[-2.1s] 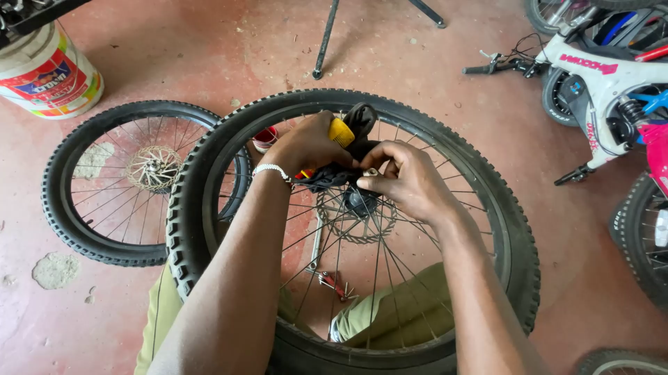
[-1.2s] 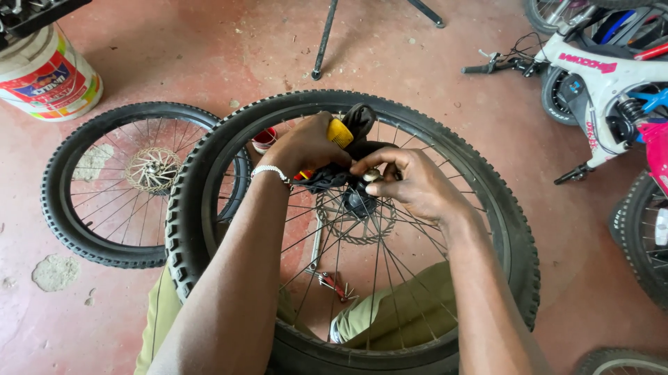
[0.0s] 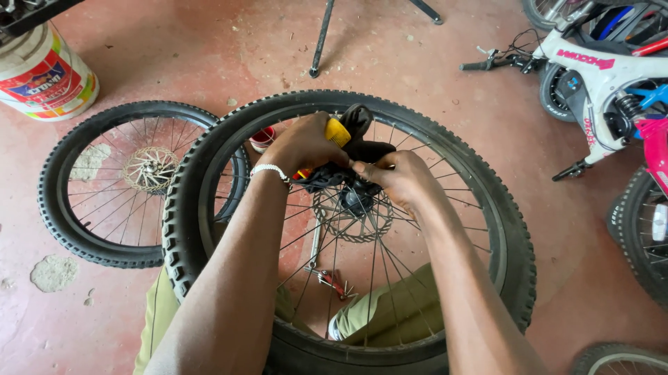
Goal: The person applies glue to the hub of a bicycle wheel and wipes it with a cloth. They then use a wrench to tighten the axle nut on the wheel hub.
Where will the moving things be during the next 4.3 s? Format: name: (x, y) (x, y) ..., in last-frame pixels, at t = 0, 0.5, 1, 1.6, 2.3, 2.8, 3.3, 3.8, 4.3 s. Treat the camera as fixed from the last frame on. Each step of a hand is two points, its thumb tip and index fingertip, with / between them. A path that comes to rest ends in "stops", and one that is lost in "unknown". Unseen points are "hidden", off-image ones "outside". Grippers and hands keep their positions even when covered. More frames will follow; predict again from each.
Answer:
yellow glue bottle with red cap: (331, 138) (295, 113) (292, 106) (350, 125) (363, 135) (362, 135) (302, 112) (301, 119) (305, 123)
black cloth with white print: (347, 148) (321, 113) (318, 106) (384, 103) (407, 105) (419, 87) (473, 148) (417, 156) (414, 166)
left hand: (348, 166)/(330, 127) (323, 113)/(291, 102) (320, 103)/(290, 98) (378, 76)/(371, 93) (346, 97)/(382, 116) (344, 99)/(386, 110) (278, 79)/(298, 91) (279, 76)/(299, 105) (281, 68)/(288, 107)
right hand: (356, 170)/(371, 178) (364, 178)/(373, 175) (368, 179)/(374, 172) (406, 127)/(399, 146) (448, 110)/(440, 123) (446, 98)/(435, 108) (577, 108)/(556, 125) (378, 194)/(373, 191) (366, 195)/(360, 186)

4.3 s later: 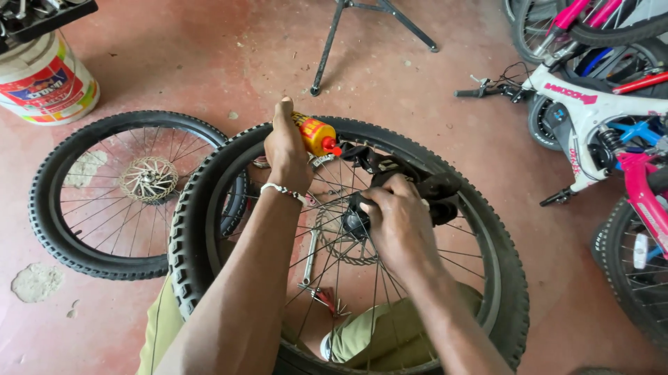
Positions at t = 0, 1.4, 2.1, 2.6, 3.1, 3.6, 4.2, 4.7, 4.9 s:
black cloth with white print: (417, 183) (407, 178) (407, 171) (405, 170) (407, 168) (413, 170) (419, 175) (423, 185) (423, 183)
left hand: (297, 82)/(299, 118) (290, 86)/(299, 117) (284, 83)/(297, 110) (291, 83)/(303, 114) (288, 84)/(299, 115) (284, 85)/(296, 115) (284, 79)/(296, 111) (288, 84)/(297, 114) (287, 83)/(298, 114)
right hand: (369, 207)/(364, 199) (417, 186)/(425, 190) (405, 167)/(404, 174) (384, 201)/(391, 195) (375, 204)/(389, 204) (379, 201)/(384, 202) (380, 213)/(393, 204) (377, 212)/(362, 196) (370, 196)/(370, 196)

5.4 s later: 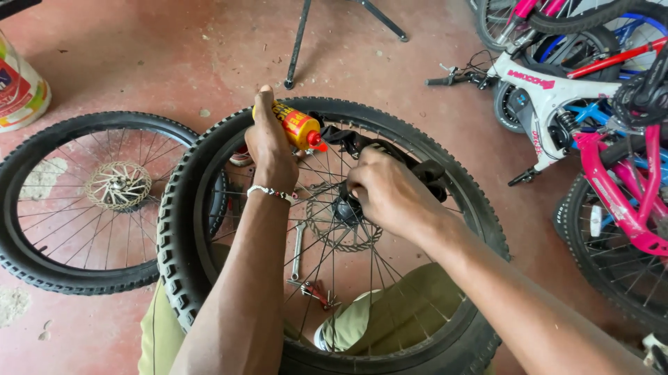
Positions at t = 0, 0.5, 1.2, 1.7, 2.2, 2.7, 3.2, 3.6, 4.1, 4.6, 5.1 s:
bicycle wheel with knobby tire and black hub: (343, 215) (346, 213) (349, 215) (349, 215) (349, 216) (351, 217) (353, 219) (439, 142) (420, 114) (360, 141) (332, 162)
yellow glue bottle with red cap: (297, 127) (291, 121) (285, 121) (291, 124) (295, 122) (299, 126) (297, 108) (137, 67) (324, 126) (234, 138) (249, 175)
black cloth with white print: (402, 161) (400, 159) (406, 171) (398, 164) (403, 163) (404, 165) (397, 178) (400, 161) (402, 146) (413, 158) (378, 182)
left hand: (269, 82)/(281, 112) (257, 80)/(274, 107) (247, 73)/(271, 99) (261, 80)/(278, 105) (266, 79)/(283, 106) (269, 83)/(285, 107) (259, 67)/(277, 92) (74, 16)/(132, 37) (290, 98)/(322, 120) (205, 111)/(225, 121) (228, 154)/(248, 161)
right hand: (362, 190)/(352, 190) (357, 191)/(361, 187) (465, 165)/(455, 177) (411, 163)/(413, 173) (359, 189)/(370, 188) (352, 219)/(364, 185) (362, 221)/(355, 176) (435, 155)/(434, 124) (420, 142)/(423, 112) (375, 147)/(385, 125) (341, 162)/(348, 148)

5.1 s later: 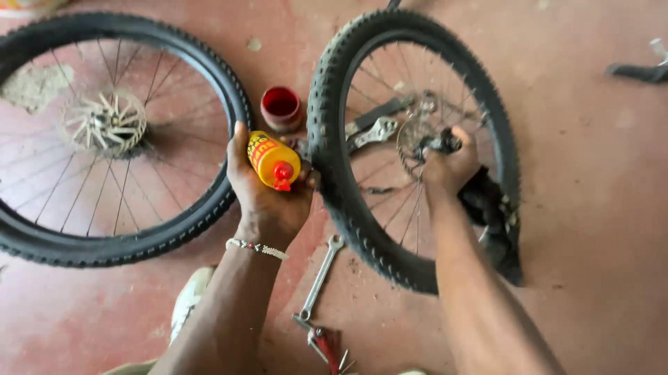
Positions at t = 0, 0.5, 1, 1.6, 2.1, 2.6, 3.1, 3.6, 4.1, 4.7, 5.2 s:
bicycle wheel with knobby tire and black hub: (420, 149) (409, 154) (405, 153) (405, 153) (405, 153) (405, 153) (405, 153) (412, 154) (409, 176) (444, 337) hidden
yellow glue bottle with red cap: (272, 160) (301, 217) (302, 259) (294, 258) (278, 242) (286, 185) (390, 191) hidden hidden hidden hidden
black cloth with white print: (491, 214) (474, 204) hidden hidden hidden hidden hidden hidden hidden hidden hidden
silver combination wrench: (320, 278) (320, 278) (319, 266) (312, 270) (310, 250) (307, 217) (403, 212) (429, 242) (433, 236) outside hidden
left hand: (233, 122)/(272, 139) (279, 177)/(304, 193) (282, 225)/(292, 245) (276, 235)/(297, 249) (256, 212)/(264, 241) (259, 151)/(276, 186) (355, 165)/(371, 180) (343, 169)/(347, 182) (336, 201)/(329, 218) (259, 366)/(259, 336) unknown
right hand: (431, 145)/(451, 127) (403, 166)/(426, 142) (320, 263)/(321, 264) (312, 260)/(316, 263) (281, 244)/(286, 252) (278, 202)/(286, 190) (401, 172)/(405, 178) (437, 207)/(430, 213) (430, 214)/(428, 226) (545, 352)/(515, 353) unknown

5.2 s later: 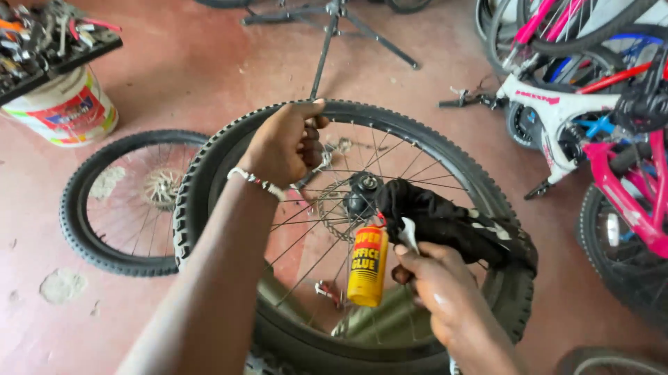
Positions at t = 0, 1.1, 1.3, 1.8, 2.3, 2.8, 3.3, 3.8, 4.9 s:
bicycle wheel with knobby tire and black hub: (353, 208) (361, 194) stops
silver combination wrench: (426, 281) (411, 179) (397, 199) (422, 147) (440, 125) (463, 101) (476, 115) (493, 125) (406, 158)
left hand: (318, 102)/(319, 121) (297, 115)/(300, 112) (291, 114)/(290, 117) (284, 112)/(280, 121) (280, 112)/(278, 125) (277, 115)/(275, 130) (279, 112)/(276, 130) (275, 107)/(271, 131) (293, 115)/(306, 114)
right hand: (404, 251)/(397, 261) (418, 186)/(416, 203) (411, 193)/(415, 202) (444, 153)/(437, 166) (467, 135)/(453, 152) (482, 112)/(465, 133) (489, 126)/(478, 140) (485, 144)/(474, 150) (414, 164)/(421, 162)

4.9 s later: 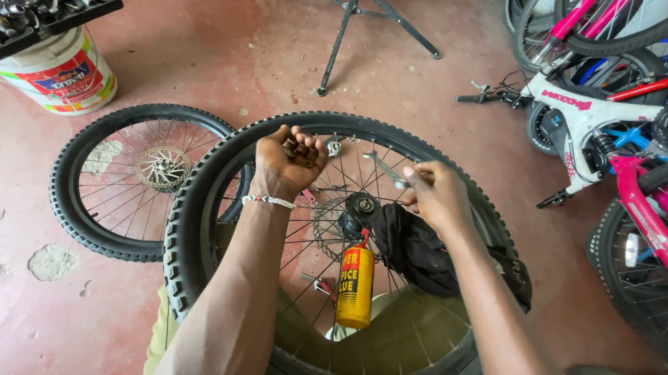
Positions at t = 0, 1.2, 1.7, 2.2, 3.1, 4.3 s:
black cloth with white print: (430, 253) (457, 241) (448, 234) (454, 240) (432, 225) (464, 248)
silver combination wrench: (397, 175) (298, 274) stops
left hand: (281, 129)/(294, 129) (307, 149)/(317, 149) (315, 140)/(312, 151) (304, 144)/(306, 150) (304, 134)/(302, 146) (301, 136)/(311, 140)
right hand: (406, 177)/(412, 175) (389, 179)/(393, 187) (380, 207)/(374, 187) (403, 161)/(402, 173) (395, 180)/(388, 174) (379, 224)/(387, 212)

